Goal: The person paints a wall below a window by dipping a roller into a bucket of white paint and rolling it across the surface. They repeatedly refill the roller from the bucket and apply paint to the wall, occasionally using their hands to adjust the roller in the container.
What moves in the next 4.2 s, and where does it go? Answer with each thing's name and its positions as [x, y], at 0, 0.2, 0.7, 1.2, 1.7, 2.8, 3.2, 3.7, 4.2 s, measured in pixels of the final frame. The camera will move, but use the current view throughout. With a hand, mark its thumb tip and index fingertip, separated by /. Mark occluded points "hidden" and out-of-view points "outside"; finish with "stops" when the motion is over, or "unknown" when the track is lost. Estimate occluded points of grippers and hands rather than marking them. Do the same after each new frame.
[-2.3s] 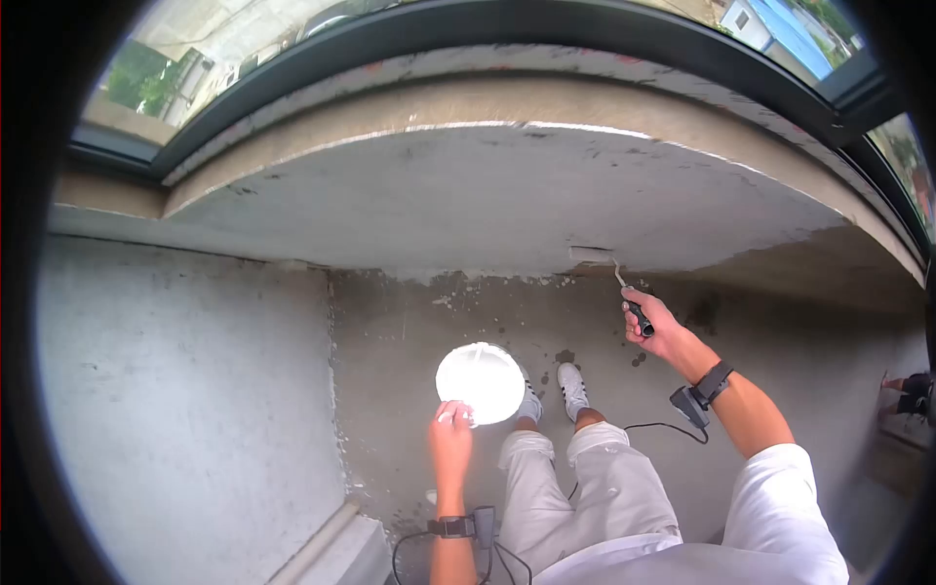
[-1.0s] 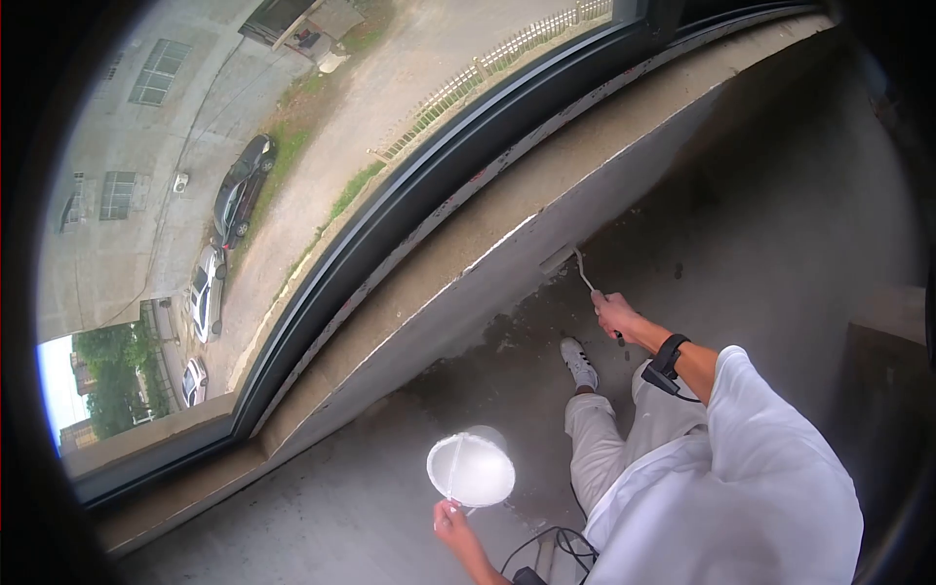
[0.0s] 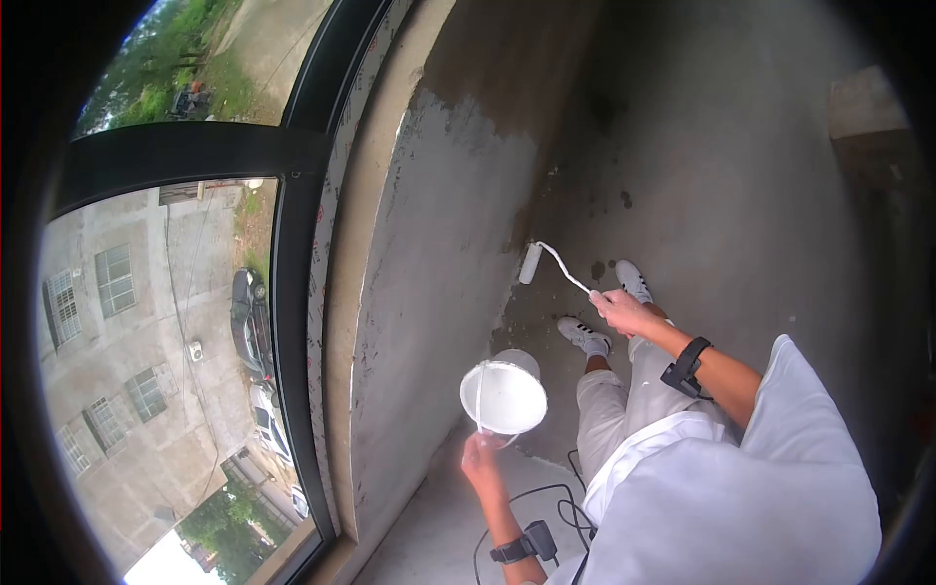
white paint bucket: [503, 395] [515, 371] [542, 279] [532, 251] [586, 218] [715, 466] [715, 501] [725, 520] [752, 486]
small paint roller: [567, 275] [620, 228] [649, 309] [633, 264] [677, 206] [745, 424] [778, 458] [792, 474] [808, 445]
left hand: [481, 436]/[488, 433] [484, 403]/[493, 398] [510, 301]/[512, 295] [560, 242]/[560, 246] [651, 201]/[647, 202] [685, 498]/[690, 485] [686, 523]/[690, 511] [705, 537]/[710, 524] [734, 500]/[737, 487]
right hand: [591, 291]/[605, 316] [670, 264]/[677, 271] [755, 321]/[752, 285] [706, 270]/[684, 251] [692, 214]/[691, 200] [790, 394]/[773, 376] [836, 407]/[824, 400] [851, 425]/[829, 425] [833, 430]/[825, 417]

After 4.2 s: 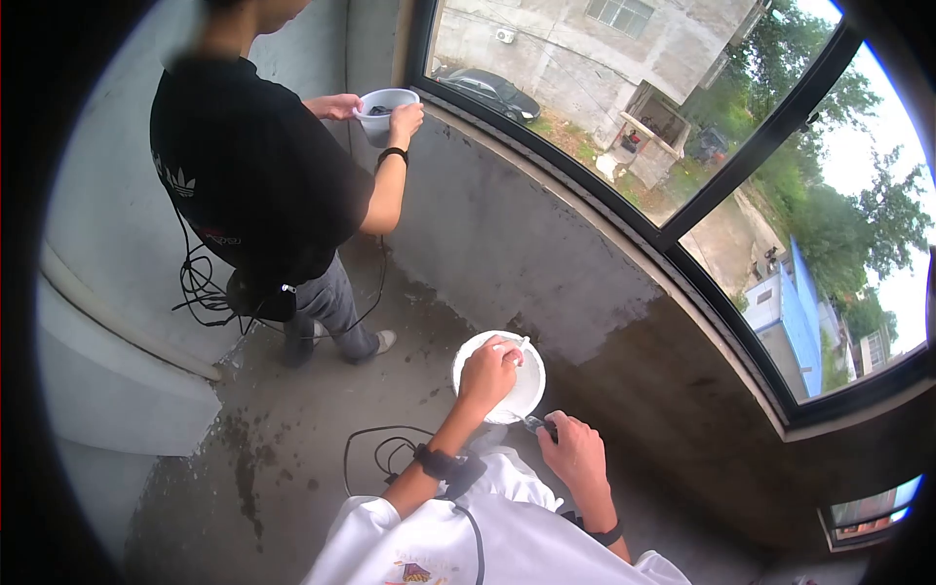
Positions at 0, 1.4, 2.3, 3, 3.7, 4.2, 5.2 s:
white paint bucket: [502, 376] [498, 362] [559, 298] [553, 278] [531, 294] [513, 286] [478, 280]
small paint roller: [526, 420] [516, 404] [593, 326] [657, 327] [626, 335] [648, 327] [670, 306]
left hand: [515, 353]/[516, 359] [504, 345]/[502, 350] [549, 280]/[546, 287] [545, 261]/[542, 266] [519, 271]/[514, 277] [500, 265]/[497, 269] [474, 264]/[472, 268]
right hand: [547, 432]/[553, 424] [533, 423]/[541, 434] [601, 349]/[590, 368] [654, 345]/[646, 354] [625, 345]/[613, 347] [646, 339]/[637, 340] [669, 319]/[659, 325]

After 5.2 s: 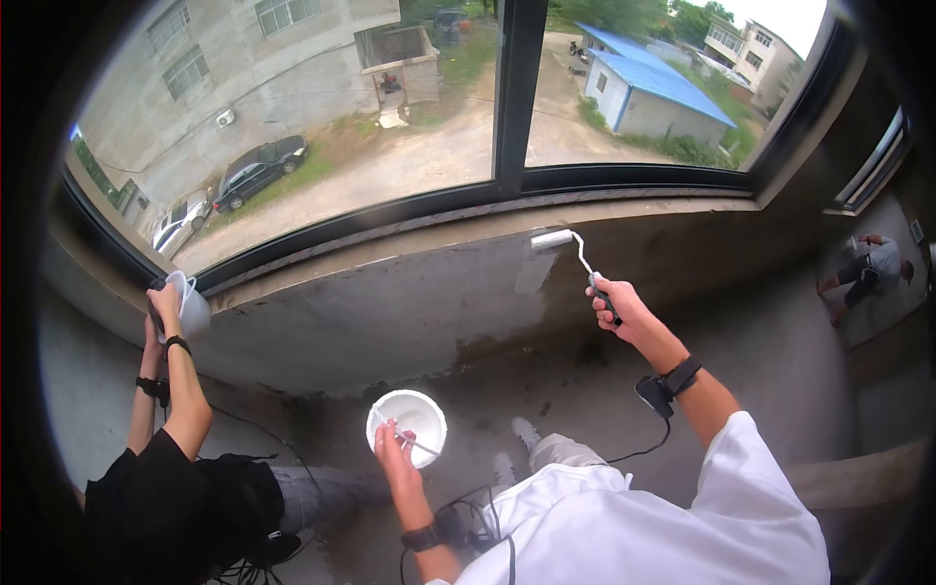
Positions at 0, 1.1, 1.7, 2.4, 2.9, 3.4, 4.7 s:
white paint bucket: [408, 427] [431, 417] [415, 492] [413, 470] [437, 453] [433, 517] [444, 440]
small paint roller: [585, 263] [550, 305] [576, 291] [538, 306] [527, 324] [581, 314] [561, 309]
left hand: [390, 423]/[392, 420] [405, 440]/[405, 441] [385, 497]/[390, 492] [394, 488]/[398, 488] [415, 482]/[420, 485] [412, 531]/[416, 528] [419, 467]/[423, 469]
right hand: [597, 276]/[592, 293] [552, 311]/[554, 319] [582, 299]/[580, 312] [543, 311]/[545, 319] [529, 328]/[530, 333] [589, 317]/[588, 329] [561, 315]/[564, 319]

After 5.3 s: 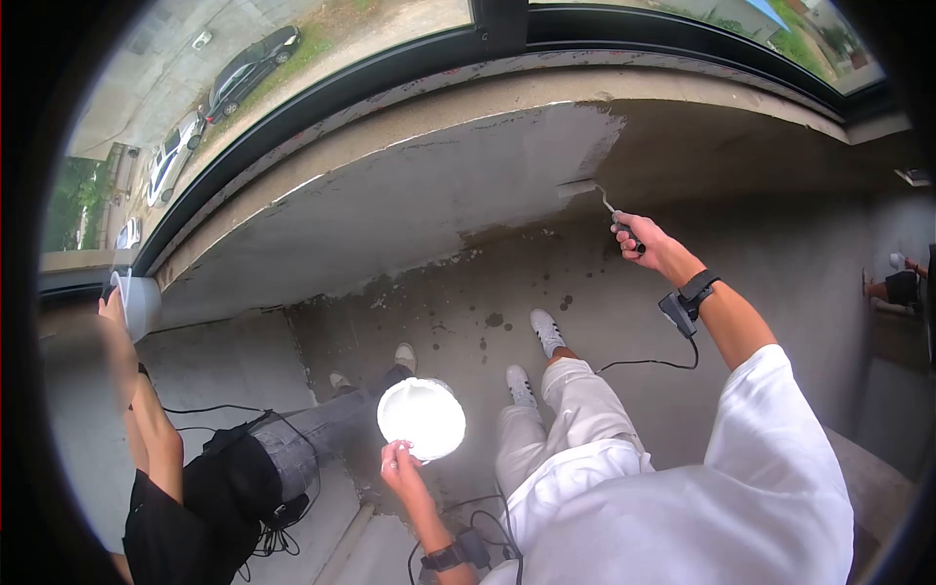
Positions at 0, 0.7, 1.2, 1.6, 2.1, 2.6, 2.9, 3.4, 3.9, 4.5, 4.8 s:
white paint bucket: [421, 418] [395, 467] [417, 361] [440, 371] [422, 496] [411, 536] [413, 537] [448, 492] [486, 444] [444, 475] [456, 492]
small paint roller: [608, 206] [669, 210] [595, 207] [604, 207] [674, 214] [647, 262] [634, 229] [719, 191] [772, 180] [653, 186] [649, 183]
left hand: [400, 446]/[407, 444] [372, 475]/[381, 467] [400, 403]/[407, 402] [414, 410]/[421, 409] [396, 504]/[402, 494] [383, 545]/[389, 535] [379, 544]/[386, 534] [406, 517]/[412, 507] [439, 480]/[444, 468] [426, 498]/[433, 490] [432, 509]/[435, 499]
right hand: [617, 214]/[619, 228] [680, 220]/[680, 245] [599, 214]/[602, 226] [607, 216]/[610, 227] [683, 230]/[680, 253] [666, 300]/[670, 308] [648, 267]/[644, 275] [745, 231]/[732, 239] [796, 225]/[784, 232] [697, 237]/[688, 237] [692, 238]/[682, 239]

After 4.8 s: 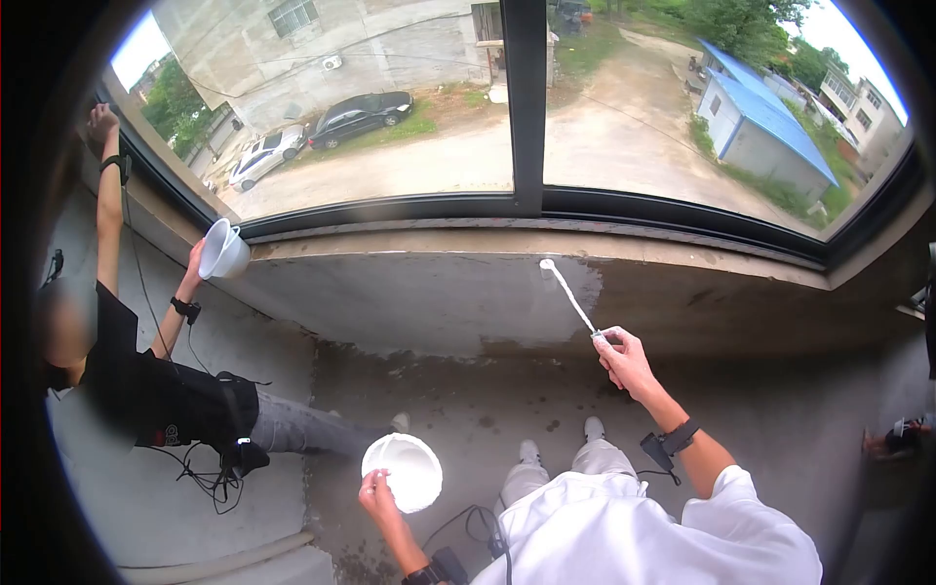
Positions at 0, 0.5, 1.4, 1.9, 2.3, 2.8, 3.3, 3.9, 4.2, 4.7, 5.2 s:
white paint bucket: [402, 472] [470, 450] [449, 524] [428, 500] [435, 503] [436, 499] [438, 508] [422, 509] [423, 514] [434, 501] [455, 485]
small paint roller: [576, 304] [673, 303] [609, 299] [672, 313] [592, 315] [663, 322] [553, 322] [563, 323] [527, 325] [492, 347] [479, 362]
left hand: [380, 475]/[386, 471] [425, 469]/[428, 466] [419, 528]/[421, 523] [404, 513]/[408, 508] [410, 513]/[416, 509] [416, 509]/[421, 504] [416, 516]/[423, 510] [412, 514]/[419, 508] [419, 517]/[426, 511] [444, 512]/[448, 507] [466, 491]/[468, 487]
right hand: [597, 340]/[596, 343] [695, 337]/[691, 339] [633, 333]/[630, 338] [694, 344]/[691, 358] [610, 336]/[614, 353] [675, 353]/[675, 370] [571, 337]/[579, 353] [594, 331]/[595, 341] [546, 327]/[551, 336] [495, 346]/[497, 348] [478, 359]/[483, 359]

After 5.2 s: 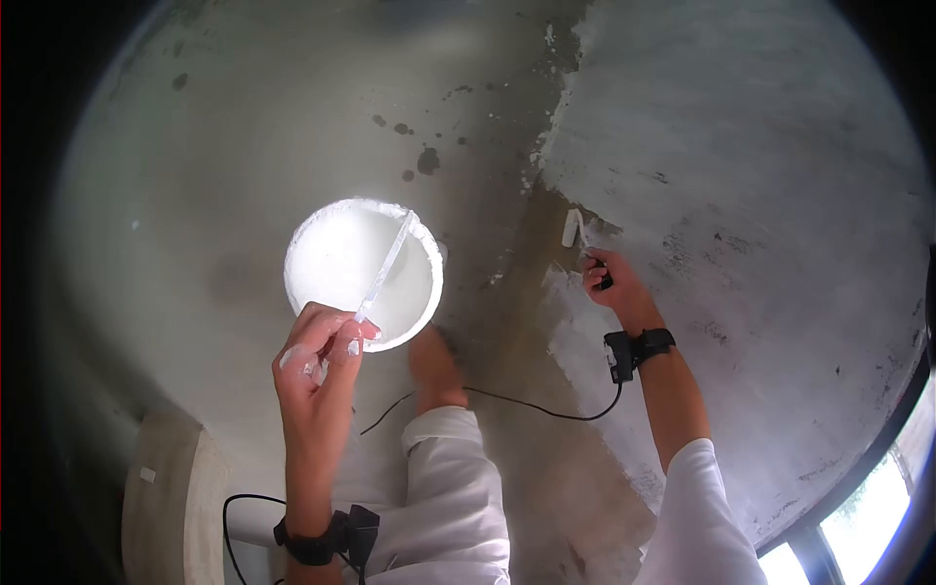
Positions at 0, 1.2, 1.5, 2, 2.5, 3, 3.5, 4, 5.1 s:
white paint bucket: [363, 275] [380, 236] [370, 234] [371, 242] [369, 235] [375, 234] [431, 263] [491, 371] [684, 522]
small paint roller: [586, 247] [590, 237] [596, 248] [580, 245] [600, 306] [481, 291] [467, 359] [468, 426] [606, 412]
left hand: [352, 332]/[364, 327] [404, 285]/[405, 281] [405, 282]/[407, 277] [398, 281]/[399, 279] [403, 276]/[408, 277] [398, 296]/[402, 276] [423, 330]/[434, 309] [459, 397]/[464, 387] [692, 554]/[699, 531]
right hand: [592, 248]/[593, 259] [625, 253]/[645, 252] [627, 273]/[646, 270] [607, 266]/[626, 266] [628, 334]/[653, 334] [484, 307]/[505, 314] [459, 409]/[456, 422] [448, 458]/[433, 466] [592, 412]/[587, 419]

